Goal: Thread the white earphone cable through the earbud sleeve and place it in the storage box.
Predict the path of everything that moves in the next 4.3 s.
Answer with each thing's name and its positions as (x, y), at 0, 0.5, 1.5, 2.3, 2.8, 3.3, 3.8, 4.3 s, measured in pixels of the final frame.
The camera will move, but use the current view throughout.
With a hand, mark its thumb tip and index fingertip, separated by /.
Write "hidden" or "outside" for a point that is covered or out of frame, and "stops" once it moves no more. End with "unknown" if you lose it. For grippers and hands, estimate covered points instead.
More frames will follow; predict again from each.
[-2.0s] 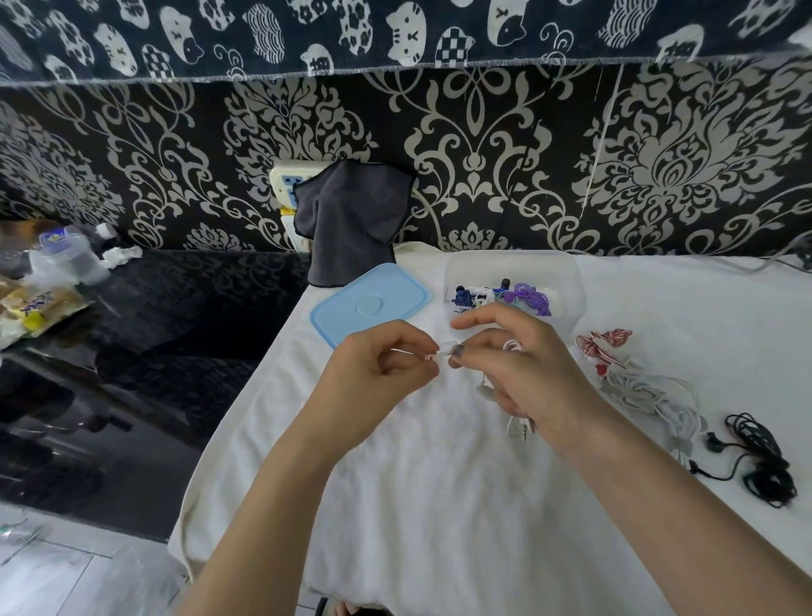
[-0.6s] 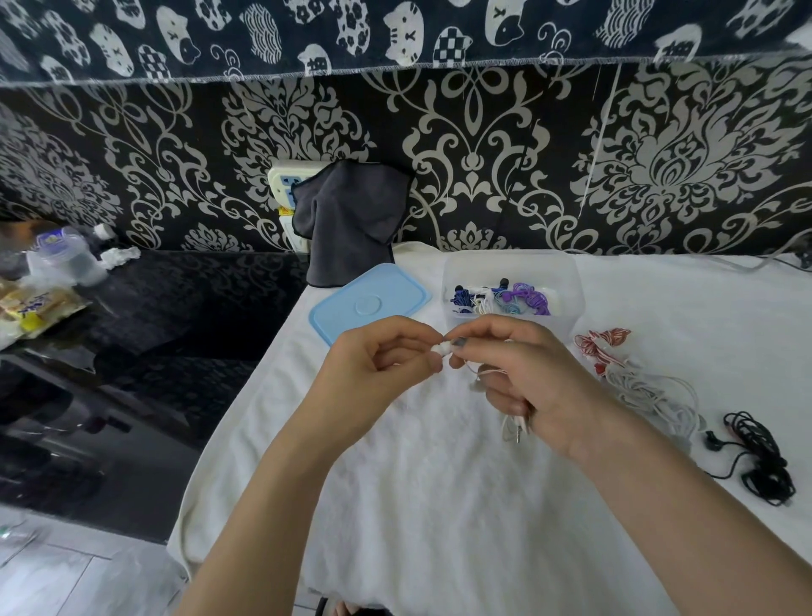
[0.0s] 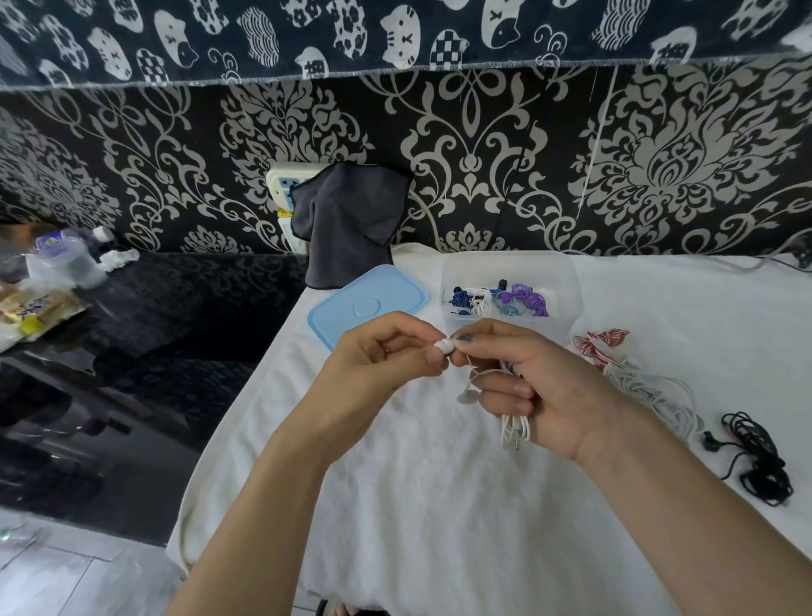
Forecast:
white earphones: (509, 398) (510, 396) (503, 396) (505, 395) (503, 396) (507, 393) (503, 360) (491, 298)
white earbud sleeve: (443, 347) (448, 338) (451, 336) (450, 338) (448, 336) (455, 319) (462, 304) hidden
left hand: (438, 357)/(444, 346) (442, 336)/(447, 342) (446, 336)/(449, 342) (438, 337)/(447, 338) (435, 338)/(442, 336) (445, 330)/(450, 331) (432, 299)/(445, 305) (480, 367)/(480, 351)
right hand: (454, 345)/(456, 343) (459, 342)/(463, 341) (453, 342)/(452, 341) (455, 339)/(459, 341) (456, 338)/(454, 340) (459, 339)/(459, 339) (473, 309)/(474, 311) (474, 284)/(484, 278)

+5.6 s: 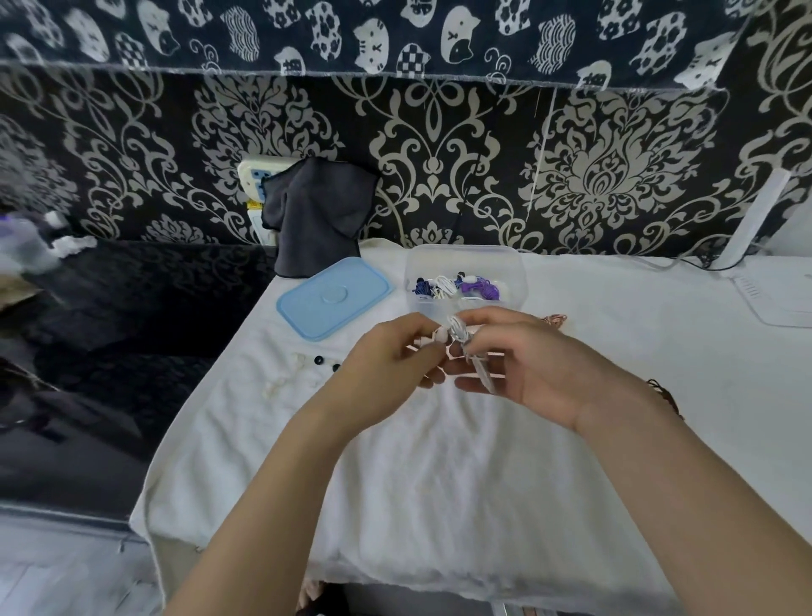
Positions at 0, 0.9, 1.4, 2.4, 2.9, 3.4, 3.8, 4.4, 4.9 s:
white earphones: (464, 345) (422, 357) (414, 360) (428, 350) (439, 331) (447, 319) (449, 307) stops
left hand: (439, 340)/(448, 349) (293, 383)/(302, 364) (309, 374)/(313, 373) (371, 377)/(372, 372) (396, 389)/(392, 383) (404, 384)/(395, 382) (398, 339)/(408, 338) (399, 326)/(413, 330) (399, 334)/(411, 324)
right hand: (460, 348)/(442, 329) (395, 342)/(392, 347) (382, 360)/(384, 365) (406, 348)/(397, 348) (425, 344)/(414, 346) (432, 334)/(421, 334) (431, 318)/(423, 320) (426, 317)/(422, 317) (430, 315)/(423, 313)

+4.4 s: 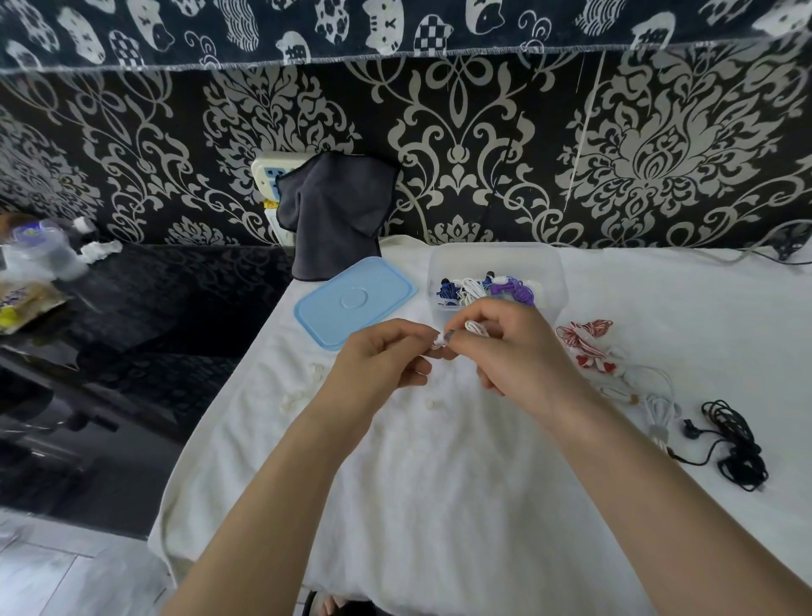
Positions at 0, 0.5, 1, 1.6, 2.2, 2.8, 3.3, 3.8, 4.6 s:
white earphones: (477, 331) (481, 327) (506, 358) (503, 364) (491, 369) (489, 364) (487, 361) (482, 357) (487, 364)
white earbud sleeve: (435, 343) (436, 337) (441, 328) (445, 327) (436, 320) (438, 322) (430, 318) hidden hidden
left hand: (422, 341)/(439, 344) (423, 350)/(436, 339) (438, 337)/(446, 326) (439, 331)/(450, 330) (421, 323)/(439, 326) (435, 323)/(433, 319) (454, 349)/(472, 360) (467, 336)/(480, 350) (413, 337)/(430, 358)
right hand: (453, 333)/(448, 334) (458, 330)/(449, 328) (452, 329)/(449, 325) (457, 329)/(460, 326) (446, 324)/(443, 322) (445, 326)/(441, 321) (444, 322)/(438, 315) (453, 288)/(451, 302) (448, 329)/(448, 338)

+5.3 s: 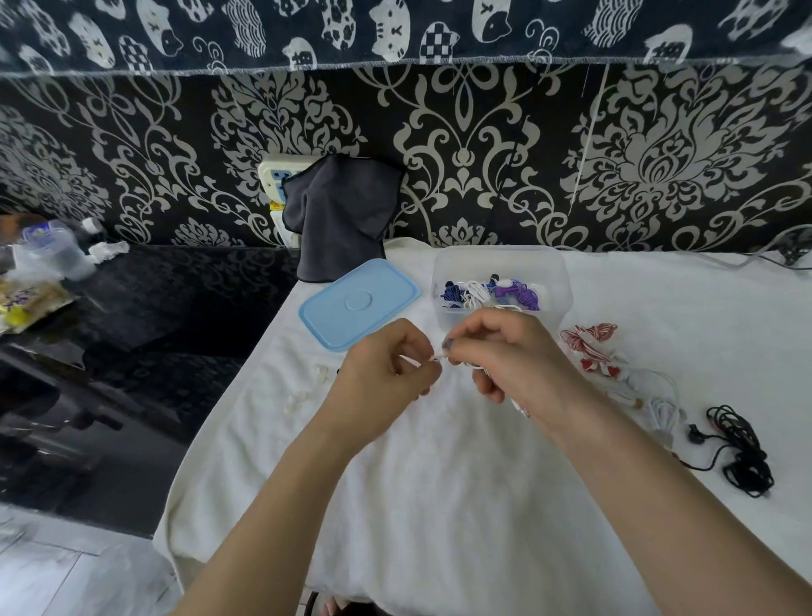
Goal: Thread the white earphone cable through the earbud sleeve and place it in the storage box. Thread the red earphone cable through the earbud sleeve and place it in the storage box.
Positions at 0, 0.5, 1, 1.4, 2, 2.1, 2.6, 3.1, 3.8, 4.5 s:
white earphones: (488, 375) (490, 371) (492, 368) (508, 369) (502, 376) (501, 374) (493, 341) (460, 293) stops
red and white earphones: (590, 347) (590, 347) (590, 347) (590, 347) (590, 347) (590, 347) (590, 347) (589, 351) (589, 354) (524, 357)
white earbud sleeve: (434, 359) (434, 347) (437, 342) (445, 337) (446, 331) (446, 328) (451, 299) hidden hidden hidden
left hand: (432, 367)/(426, 361) (435, 354)/(431, 345) (434, 354)/(437, 340) (443, 347)/(448, 339) (444, 335)/(447, 334) (440, 332)/(446, 332) (415, 302)/(430, 303) (454, 324)/(457, 320) (520, 394)/(517, 368) (513, 376)/(508, 357)
right hand: (448, 346)/(449, 349) (453, 335)/(451, 337) (448, 335)/(450, 337) (449, 336)/(456, 333) (450, 333)/(453, 329) (450, 331)/(443, 326) (457, 292)/(456, 299) (460, 261)/(457, 280) (580, 357)/(583, 344) (528, 339)/(522, 336)

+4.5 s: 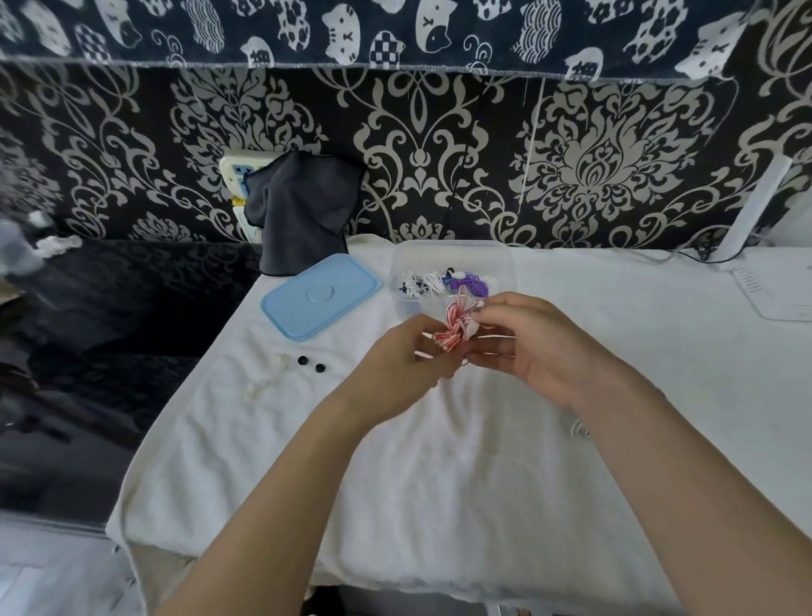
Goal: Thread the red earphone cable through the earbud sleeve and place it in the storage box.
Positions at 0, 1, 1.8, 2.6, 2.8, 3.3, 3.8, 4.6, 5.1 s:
red and white earphones: (457, 325) (353, 376) (357, 373) (353, 370) (348, 375) (355, 372) (364, 364) (367, 363) (371, 354)
white earbud sleeve: (283, 361) (283, 361) (283, 361) (283, 361) (283, 361) (283, 362) (345, 335) (351, 331) (350, 326)
left hand: (459, 355)/(455, 337) (348, 324)/(357, 348) (330, 324)/(337, 346) (252, 376)/(257, 357) (272, 374)/(274, 357) (275, 366)/(279, 361) (341, 338)/(339, 336) (351, 343)/(352, 327) (341, 332)/(351, 324)
right hand: (471, 320)/(466, 317) (361, 354)/(358, 338) (352, 347)/(348, 349) (349, 347)/(342, 348) (347, 350)/(340, 349) (353, 342)/(345, 336) (364, 330)/(352, 326) (362, 326)/(358, 324) (367, 323)/(365, 328)

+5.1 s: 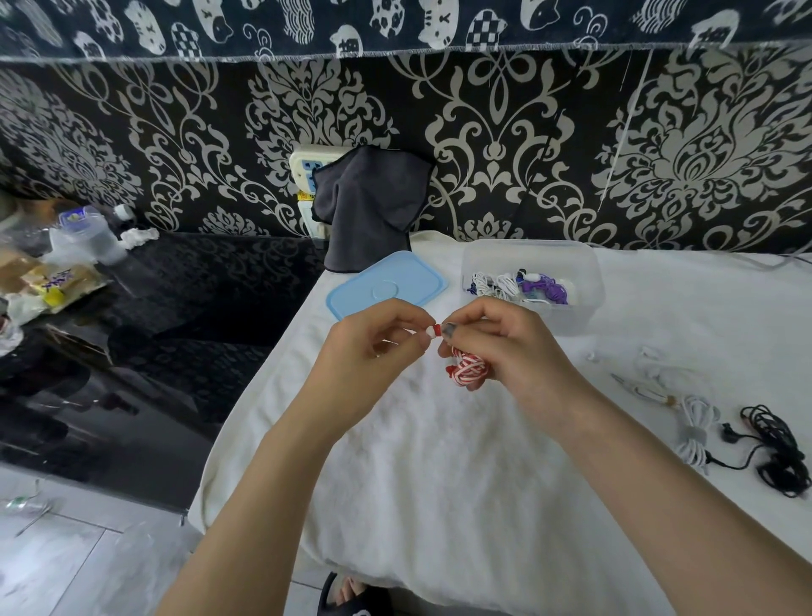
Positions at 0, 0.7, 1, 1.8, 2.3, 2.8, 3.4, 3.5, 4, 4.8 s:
red and white earphones: (467, 367) (476, 362) (479, 355) (481, 355) (486, 346) (486, 346) (478, 356) (480, 353) (485, 353) (488, 348)
white earbud sleeve: (430, 331) (432, 326) (434, 319) (436, 314) (437, 311) stops
left hand: (421, 338)/(433, 330) (427, 332)/(432, 331) (428, 318)/(433, 323) (433, 315)/(438, 322) (433, 309)/(440, 307) (437, 321)/(443, 309) (437, 324)/(442, 307) (433, 325)/(443, 306) (432, 320)/(442, 312) (436, 315)/(433, 310)
right hand: (448, 329)/(446, 334) (449, 326)/(444, 333) (451, 321)/(447, 328) (448, 322)/(443, 326) (452, 313)/(451, 320) (460, 308)/(454, 313) (461, 309)/(459, 313) (461, 309)/(460, 316) (460, 314)/(457, 319) (458, 313)/(452, 319)

